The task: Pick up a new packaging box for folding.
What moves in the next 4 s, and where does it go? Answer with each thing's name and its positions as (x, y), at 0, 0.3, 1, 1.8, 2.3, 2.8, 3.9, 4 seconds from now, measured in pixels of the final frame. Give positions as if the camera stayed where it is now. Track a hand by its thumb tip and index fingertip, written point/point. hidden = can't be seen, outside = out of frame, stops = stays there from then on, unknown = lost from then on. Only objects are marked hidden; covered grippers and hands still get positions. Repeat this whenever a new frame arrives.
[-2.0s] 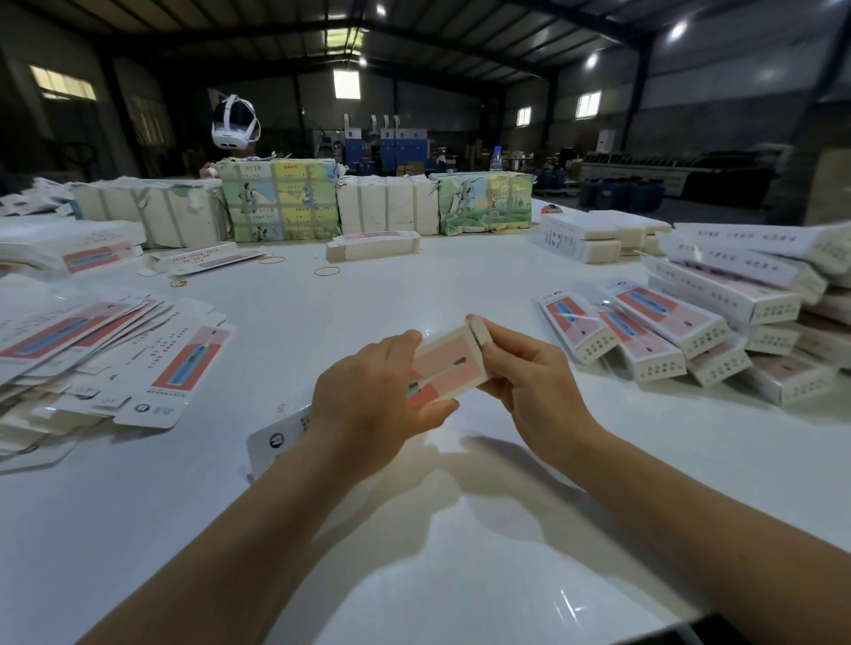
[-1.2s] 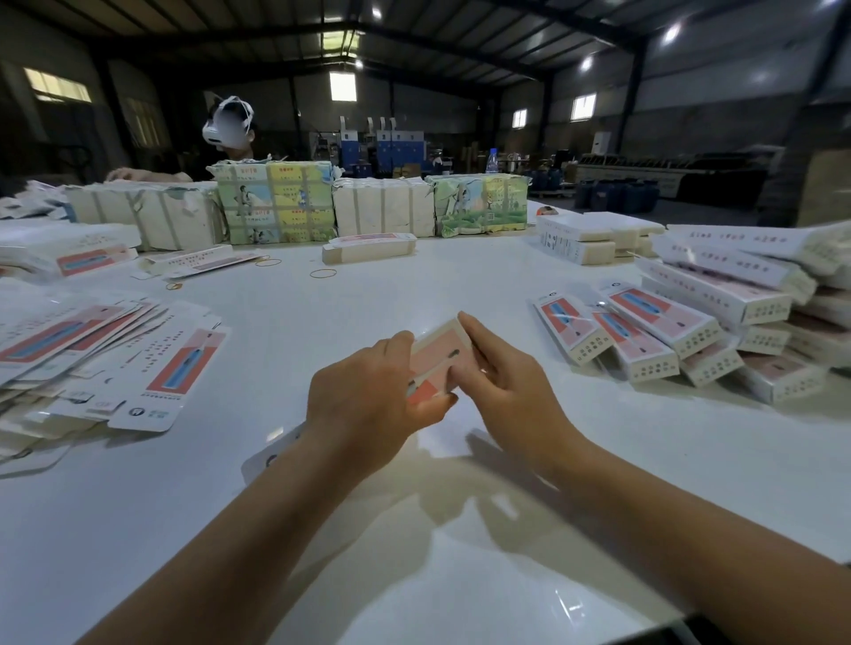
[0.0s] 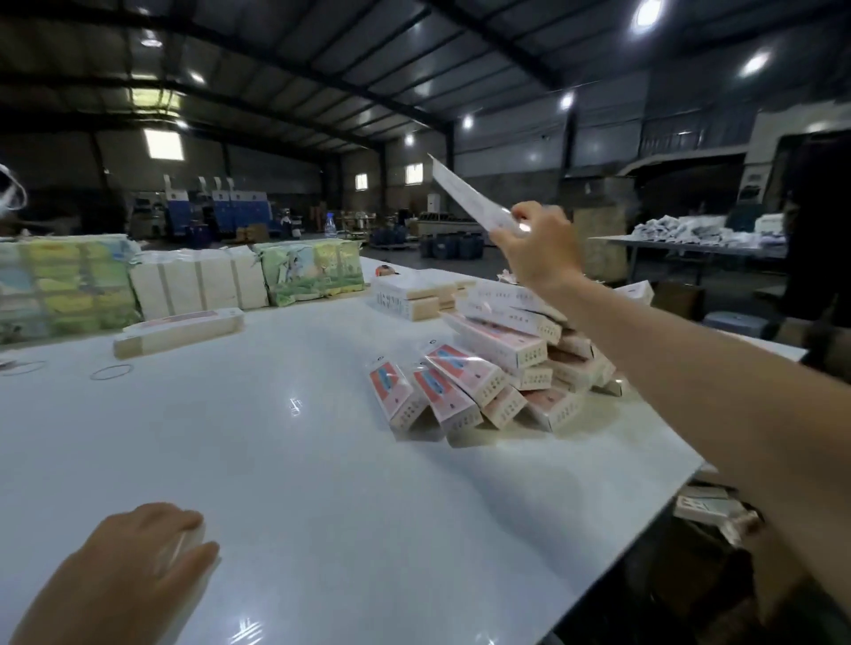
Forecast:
pink and white packaging box: (479, 203) (518, 278) (479, 298) stops
pink and white packaging box: outside outside outside outside (64, 548) (176, 520) (128, 537) (124, 527)
left hand: (202, 551)/(194, 544) (208, 546)/(204, 532) (202, 524)/(213, 502) outside (86, 499)/(110, 473) (266, 517)/(204, 427) (236, 522)/(194, 461) (228, 517)/(182, 463)
right hand: (497, 223)/(512, 213) (535, 270)/(548, 265) (252, 504)/(252, 510) (250, 511)/(238, 500) (295, 411)/(295, 421) (283, 433)/(276, 414) (238, 487)/(237, 483) (253, 459)/(262, 439)

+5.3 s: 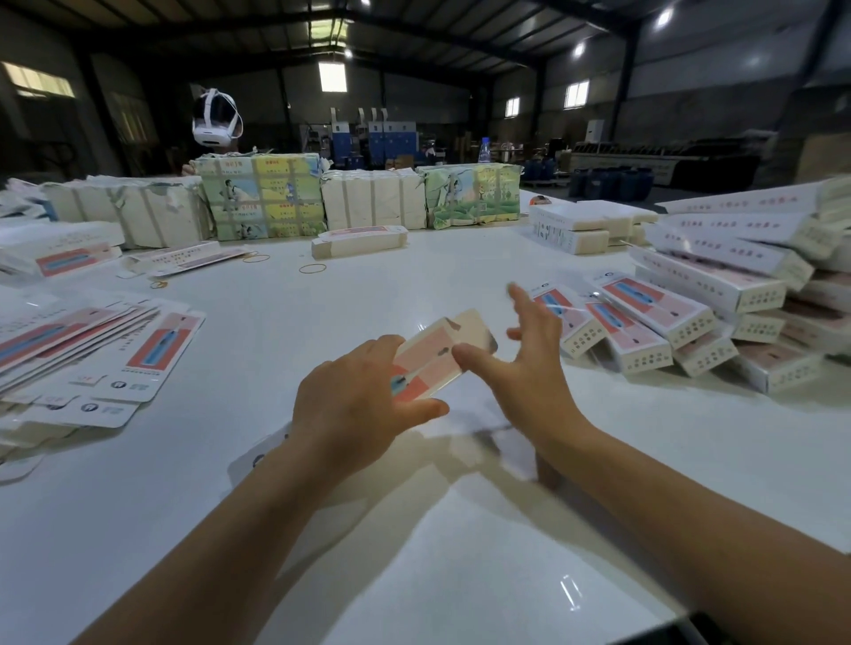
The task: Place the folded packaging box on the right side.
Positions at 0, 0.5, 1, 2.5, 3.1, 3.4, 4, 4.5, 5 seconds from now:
pink and white packaging box: (392, 379) (394, 391) (386, 389) (370, 389) (483, 225) outside outside hidden hidden
left hand: (447, 395)/(408, 344) (455, 392)/(416, 347) (444, 389)/(405, 332) (421, 392)/(392, 332) (403, 372)/(367, 331) (414, 405)/(391, 385) (419, 402)/(411, 390) (415, 398)/(413, 382) (61, 352)/(4, 349)
right hand: (455, 345)/(493, 283) (449, 355)/(442, 330) (458, 341)/(444, 321) (408, 402)/(430, 307) (513, 272)/(536, 212) outside (829, 68)/(817, 45) (463, 387)/(451, 383) (470, 406)/(457, 396)

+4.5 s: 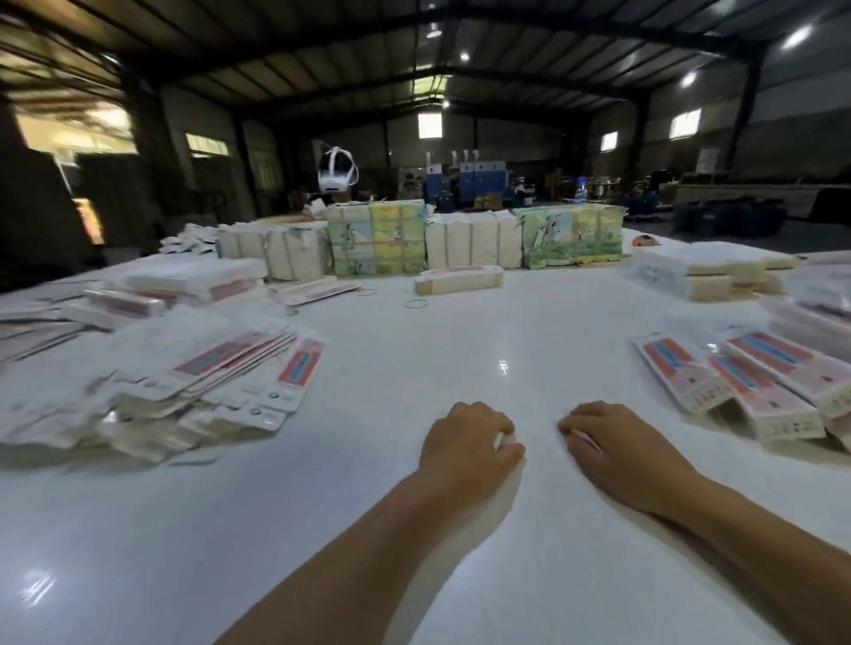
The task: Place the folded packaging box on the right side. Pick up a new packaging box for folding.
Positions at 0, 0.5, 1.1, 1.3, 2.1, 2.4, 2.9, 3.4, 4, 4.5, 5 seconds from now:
pink and white packaging box: (209, 358) (205, 358) (366, 344) (492, 380) (479, 410) (473, 417) (490, 423) (486, 394) (491, 417) (494, 425) (505, 422)
left hand: (518, 437)/(515, 422) (233, 366)/(196, 360) (346, 359)/(356, 347) (465, 416)/(475, 401) (530, 435)/(486, 350) (524, 448)/(475, 367) (536, 444)/(502, 384) (509, 426)/(479, 384) (518, 442)/(486, 395) (524, 449)/(490, 390) (544, 451)/(502, 391)
right hand: (566, 432)/(552, 427) (571, 452)/(558, 440) (564, 402)/(555, 408) (595, 352)/(574, 384) (571, 383)/(571, 335) (536, 412)/(524, 387) (532, 436)/(526, 432) (581, 387)/(585, 360) (566, 403)/(562, 363) (569, 411)/(544, 388) (559, 400)/(563, 379)

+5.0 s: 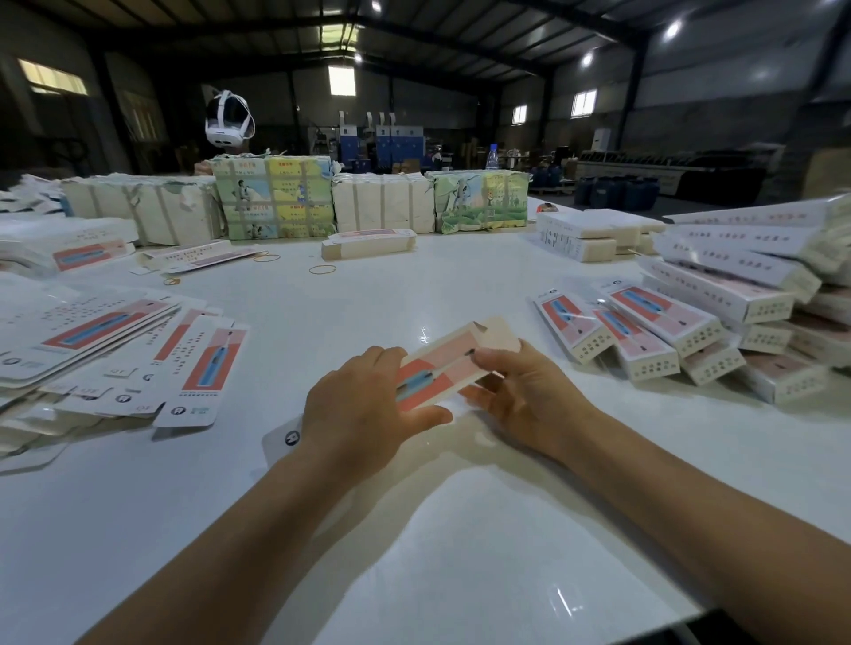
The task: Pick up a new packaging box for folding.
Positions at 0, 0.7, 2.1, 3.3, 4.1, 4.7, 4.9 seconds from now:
pink and white packaging box: (406, 383) (398, 387) (414, 386) (462, 252) (611, 302) stops
left hand: (448, 409)/(408, 353) (446, 406)/(398, 352) (448, 427)/(397, 373) (408, 364)/(376, 320) (417, 396)/(415, 392) (358, 353)/(359, 355) (243, 350)/(201, 355)
right hand: (464, 357)/(469, 337) (474, 346)/(458, 333) (487, 341)/(473, 348) (508, 298)/(518, 256) (526, 283)/(517, 272) (451, 382)/(439, 376) (448, 382)/(439, 376)

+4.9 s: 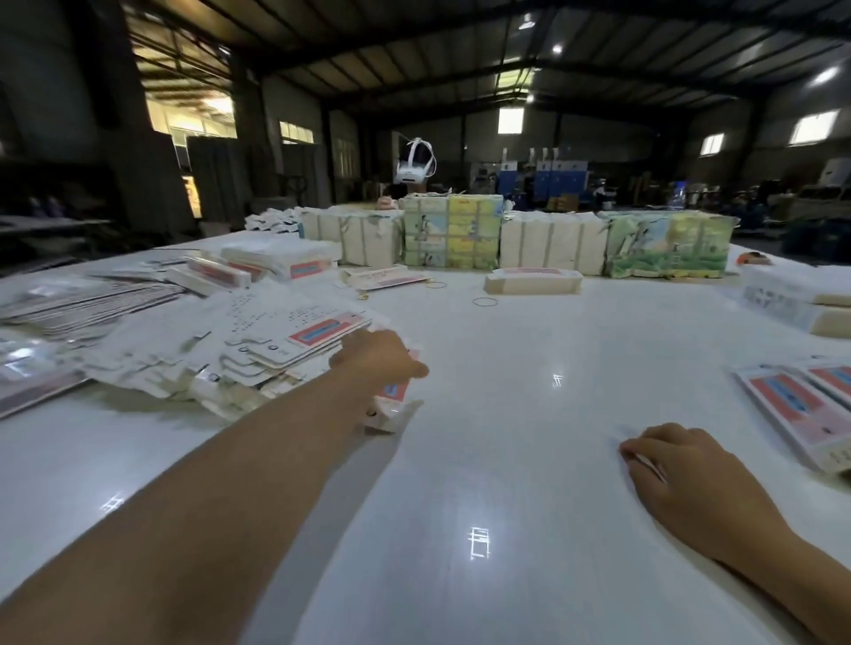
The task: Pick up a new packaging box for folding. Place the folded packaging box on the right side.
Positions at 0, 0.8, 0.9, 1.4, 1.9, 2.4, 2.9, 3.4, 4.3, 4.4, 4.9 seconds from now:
pink and white packaging box: (391, 386) (499, 368) (535, 413) (572, 455) (559, 436) (565, 435) (559, 415) (559, 442) (576, 440) (576, 440) (565, 441)
left hand: (423, 370)/(389, 367) (485, 333)/(486, 331) (533, 368)/(530, 368) (640, 493)/(587, 395) (624, 458)/(563, 369) (624, 466)/(577, 405) (609, 451)/(569, 399) (617, 483)/(579, 413) (634, 471)/(595, 414) (640, 470)/(597, 414) (626, 462)/(582, 398)
right hand: (627, 451)/(614, 440) (654, 418)/(637, 405) (704, 387)/(676, 394) (668, 429)/(655, 404) (627, 438)/(615, 411) (626, 456)/(626, 450) (661, 420)/(647, 397) (645, 438)/(661, 376) (648, 433)/(635, 406) (652, 427)/(641, 409) (661, 411)/(635, 395)

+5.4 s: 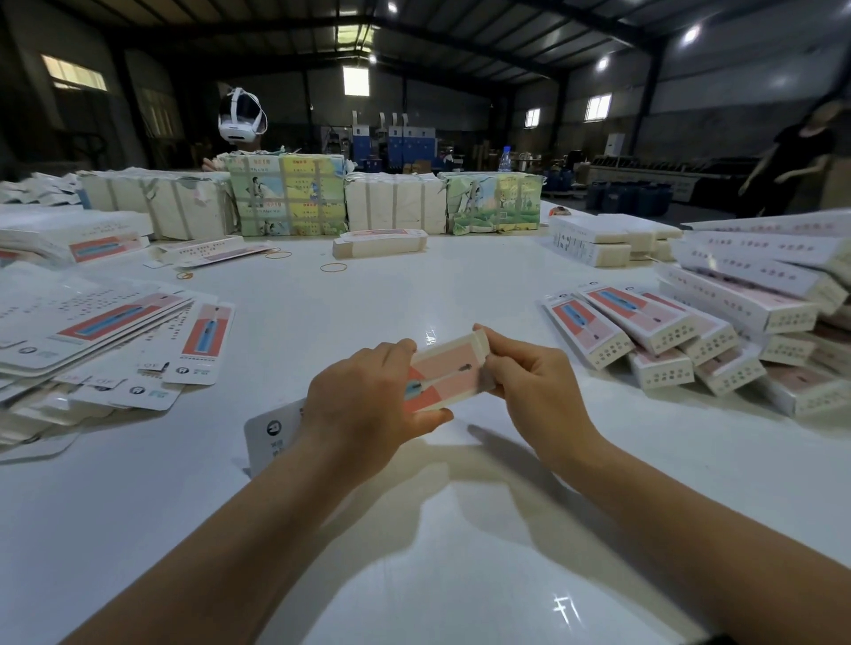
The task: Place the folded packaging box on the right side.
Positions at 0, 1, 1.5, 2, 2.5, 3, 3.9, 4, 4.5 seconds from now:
pink and white packaging box: (399, 391) (388, 385) (493, 269) (655, 283) (641, 280) stops
pink and white packaging box: (101, 322) (101, 322) (101, 322) (101, 322) (101, 322) (101, 322) (223, 326) (271, 320) (417, 416)
left hand: (446, 417)/(407, 353) (442, 393)/(403, 345) (399, 378)/(386, 337) (392, 398)/(386, 390) (392, 393)/(390, 378) (355, 356)/(348, 350) (184, 328)/(182, 329) (226, 327)/(239, 319) (381, 385)/(387, 377)
right hand: (489, 351)/(455, 334) (447, 396)/(443, 312) (526, 303)/(547, 262) (675, 284)/(697, 295) (504, 311)/(497, 300) (463, 389)/(452, 383) (454, 389)/(441, 378) (461, 378)/(452, 357) (499, 351)/(509, 370)

